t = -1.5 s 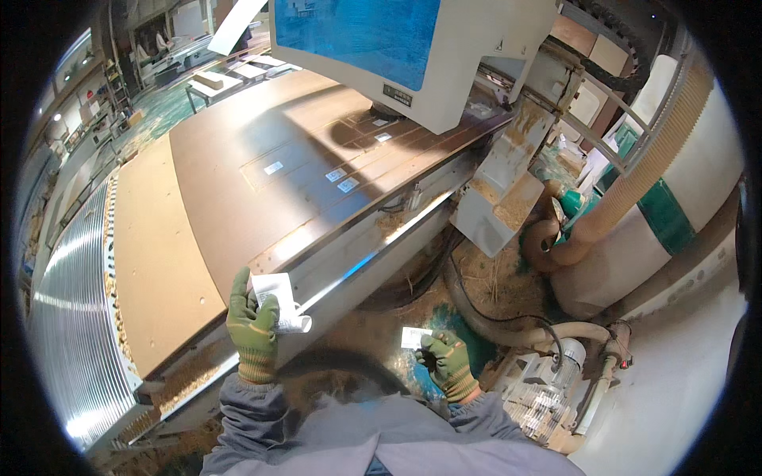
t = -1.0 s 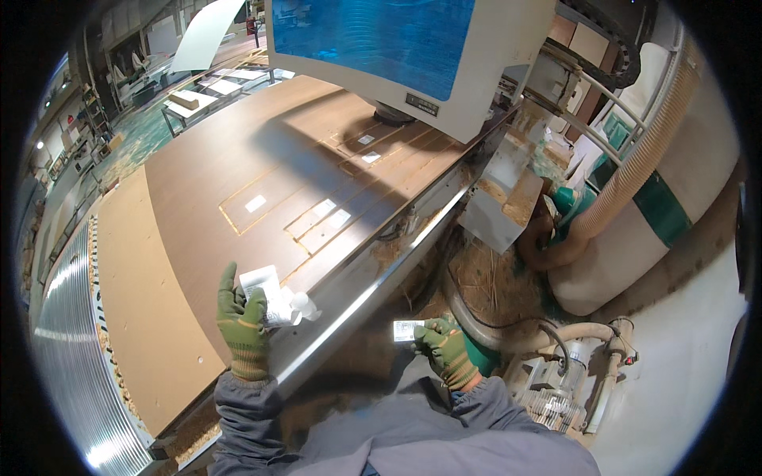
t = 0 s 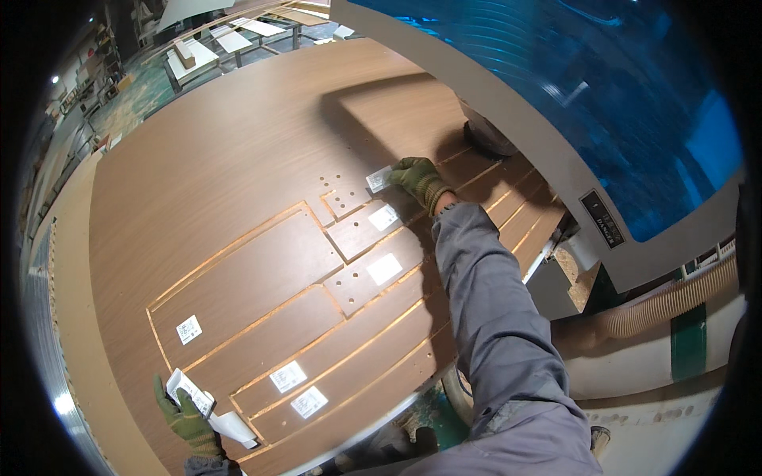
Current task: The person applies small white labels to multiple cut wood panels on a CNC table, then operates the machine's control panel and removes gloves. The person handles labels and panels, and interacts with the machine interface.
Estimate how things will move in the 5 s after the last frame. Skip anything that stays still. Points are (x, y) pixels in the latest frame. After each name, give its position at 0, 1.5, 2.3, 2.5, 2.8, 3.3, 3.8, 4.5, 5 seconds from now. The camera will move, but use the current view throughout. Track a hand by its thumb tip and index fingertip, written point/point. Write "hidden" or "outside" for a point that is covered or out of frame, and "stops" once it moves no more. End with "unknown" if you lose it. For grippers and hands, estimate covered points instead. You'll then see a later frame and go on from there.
white label backing strip: (205, 407) (205, 408) (208, 391) (216, 417) outside outside outside outside outside
small white printed label: (381, 180) (369, 191) stops
left hand: (177, 391)/(157, 378) (177, 391)/(158, 380) (178, 377)/(158, 364) (199, 416)/(170, 399) outside outside outside outside outside
right hand: (385, 175)/(388, 173) (360, 208)/(374, 179) (339, 414)/(340, 369) outside/(332, 463) outside outside outside outside outside

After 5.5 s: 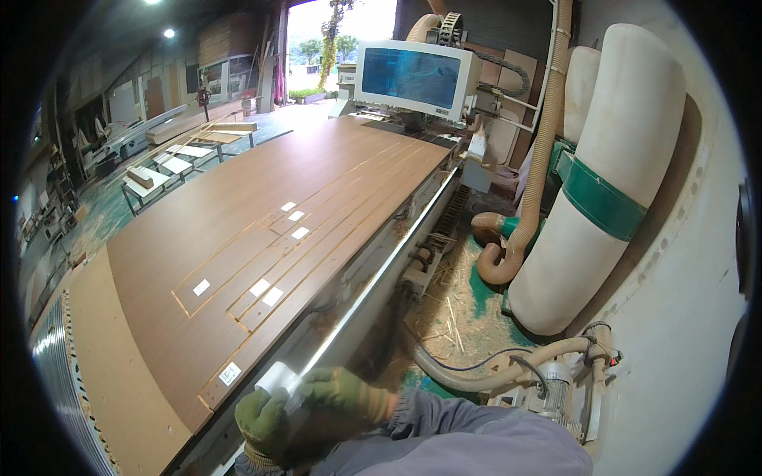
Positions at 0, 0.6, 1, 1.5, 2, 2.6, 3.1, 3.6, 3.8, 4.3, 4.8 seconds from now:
white label backing strip: (279, 384) (248, 379) (247, 400) (239, 397) (246, 399) (256, 401) (261, 404) (258, 401) (233, 408) (189, 426) (178, 424)
small white printed label: hidden (297, 380) (306, 368) (300, 371) (312, 375) (306, 434) (296, 449) (290, 421) (309, 396) (393, 398) (369, 439)
left hand: (281, 400)/(282, 394) (245, 388)/(216, 366) (237, 398)/(208, 374) (235, 403)/(202, 375) (240, 407)/(203, 377) (252, 406)/(214, 378) (253, 401)/(219, 376) (242, 405)/(237, 394) (230, 413)/(208, 392) (172, 422)/(154, 409) (165, 421)/(147, 413)
right hand: (300, 386)/(298, 389) (309, 377)/(306, 377) (321, 361)/(319, 365) (319, 373)/(309, 370) (324, 373)/(319, 375) (320, 429)/(306, 425) (314, 446)/(301, 439) (304, 420)/(287, 415) (322, 393)/(307, 394) (399, 405)/(395, 402) (381, 439)/(379, 439)

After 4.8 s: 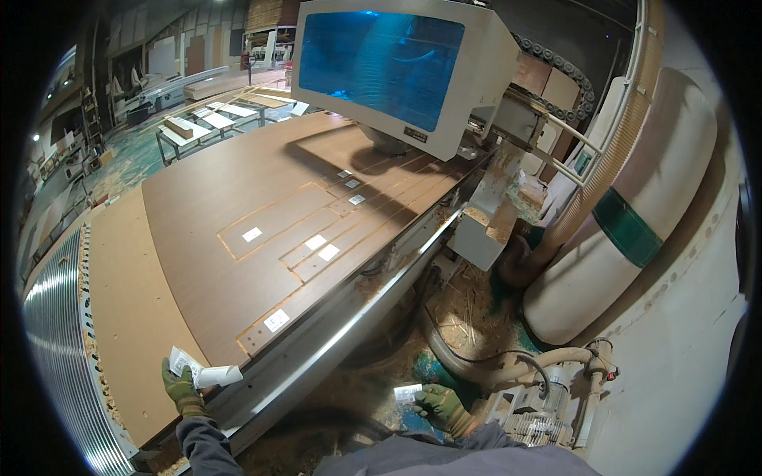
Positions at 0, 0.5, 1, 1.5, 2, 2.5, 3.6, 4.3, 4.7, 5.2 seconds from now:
white label backing strip: (198, 371) (207, 370) (364, 439) (366, 444) (362, 452) (367, 461) (365, 473) (355, 459) (359, 446) (343, 398)
small white printed label: (408, 394) (460, 441) (487, 460) (492, 468) (505, 466) (500, 469) (489, 463) (490, 458) (489, 450) (469, 421)
left hand: (185, 367)/(165, 358) (197, 371)/(178, 360) (359, 453)/(333, 417) (359, 462)/(339, 426) (353, 467)/(333, 431) (359, 475)/(336, 441) (365, 475)/(343, 447) (356, 460)/(334, 432) (354, 446)/(337, 422) (340, 394)/(324, 369)
right hand: (421, 394)/(417, 395) (466, 443)/(465, 439) (491, 461)/(486, 459) (493, 468)/(486, 469) (505, 468)/(501, 468) (505, 470)/(497, 470) (501, 466)/(495, 464) (499, 459)/(494, 459) (495, 451)/(491, 451) (486, 424)/(474, 425)

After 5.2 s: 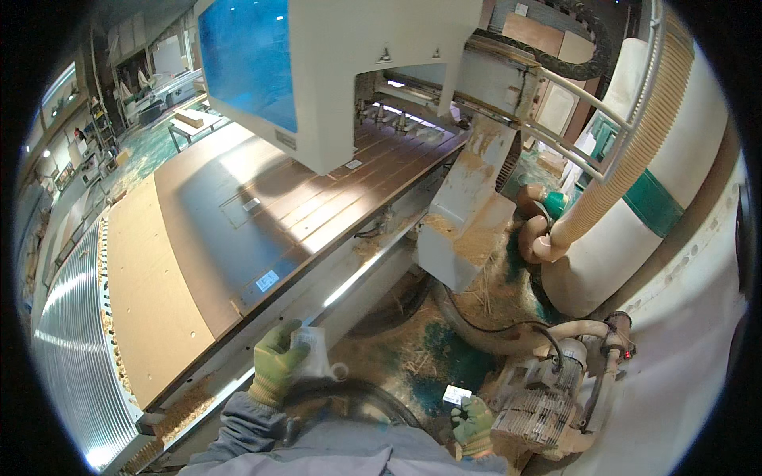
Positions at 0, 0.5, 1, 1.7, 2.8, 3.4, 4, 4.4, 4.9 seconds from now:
white label backing strip: (312, 353) (274, 286) (290, 187) (316, 178) (314, 178) (314, 178) (314, 169) (356, 163) (313, 230)
small white printed label: (457, 395) (413, 335) (379, 247) (348, 133) (339, 137) stops
left hand: (307, 348)/(297, 323) (268, 284)/(257, 261) (282, 180)/(270, 171) (309, 173)/(298, 170) (310, 175)/(298, 174) (309, 175)/(298, 173) (312, 164)/(301, 157) (354, 160)/(335, 148) (314, 244)/(279, 204)
right hand: (477, 400)/(464, 400) (418, 355)/(419, 346) (392, 254)/(391, 256) (351, 131)/(352, 134) (340, 137)/(343, 138) (328, 147)/(335, 137) (369, 164)/(369, 158) (361, 199)/(363, 179) (325, 267)/(319, 269)

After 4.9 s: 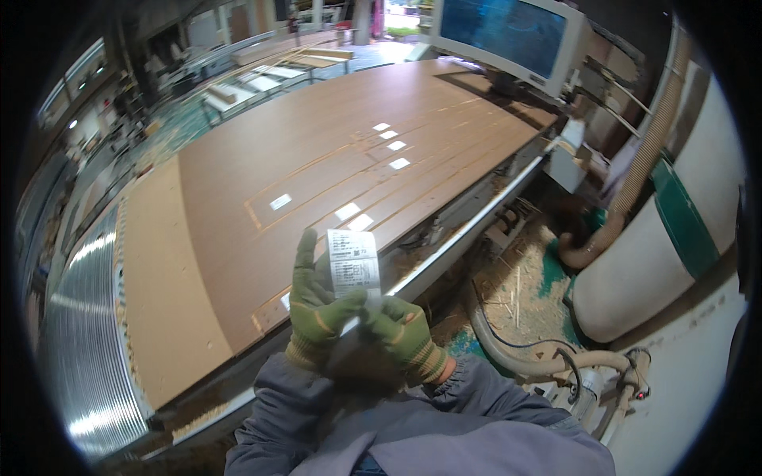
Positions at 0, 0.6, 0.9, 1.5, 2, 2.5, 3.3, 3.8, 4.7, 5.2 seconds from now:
white label backing strip: (355, 269) (345, 302) (362, 322) (363, 338) (369, 324) (350, 319) (229, 370) (235, 368) stops
small white printed label: hidden hidden hidden hidden hidden (378, 351) (384, 358) (387, 358) (387, 361) (391, 366)
left hand: (356, 292)/(313, 233) (347, 327)/(307, 275) (364, 329)/(337, 282) (342, 334)/(349, 319) (371, 334)/(368, 328) (334, 331)/(329, 309) (233, 372)/(210, 352) (232, 364)/(213, 351) (226, 370)/(211, 358) (228, 374)/(209, 360)
right hand: (366, 313)/(358, 312) (371, 325)/(372, 282) (377, 336)/(370, 309) (378, 337)/(371, 319) (396, 321)/(382, 316) (390, 346)/(387, 345) (393, 351)/(388, 350) (400, 352)/(393, 348) (398, 354)/(392, 353) (401, 359)/(396, 359)

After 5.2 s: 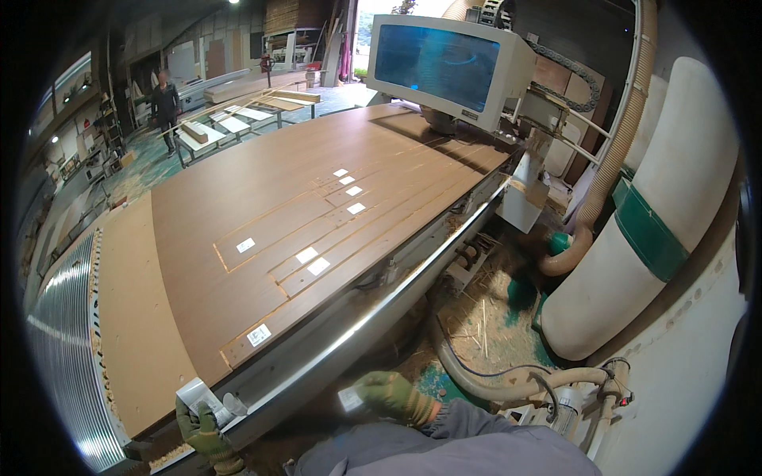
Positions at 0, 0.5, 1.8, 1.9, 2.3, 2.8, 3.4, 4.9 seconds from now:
white label backing strip: (205, 400) (206, 403) (207, 403) (207, 404) (207, 407) (208, 407) (206, 408) (200, 414)
small white printed label: (350, 397) (348, 401) (348, 403) (348, 404) (348, 405) (349, 407) (346, 408) (345, 415)
left hand: (198, 406)/(180, 392) (199, 408)/(180, 395) (199, 409)/(183, 395) (201, 409)/(183, 395) (201, 411)/(184, 399) (201, 412)/(183, 400) (200, 413)/(181, 400) (190, 418)/(173, 406)
right hand: (358, 390)/(355, 391) (359, 393)/(354, 393) (358, 396)/(353, 395) (359, 396)/(353, 395) (358, 397)/(354, 399) (358, 399)/(353, 399) (356, 401)/(351, 400) (358, 421)/(350, 409)

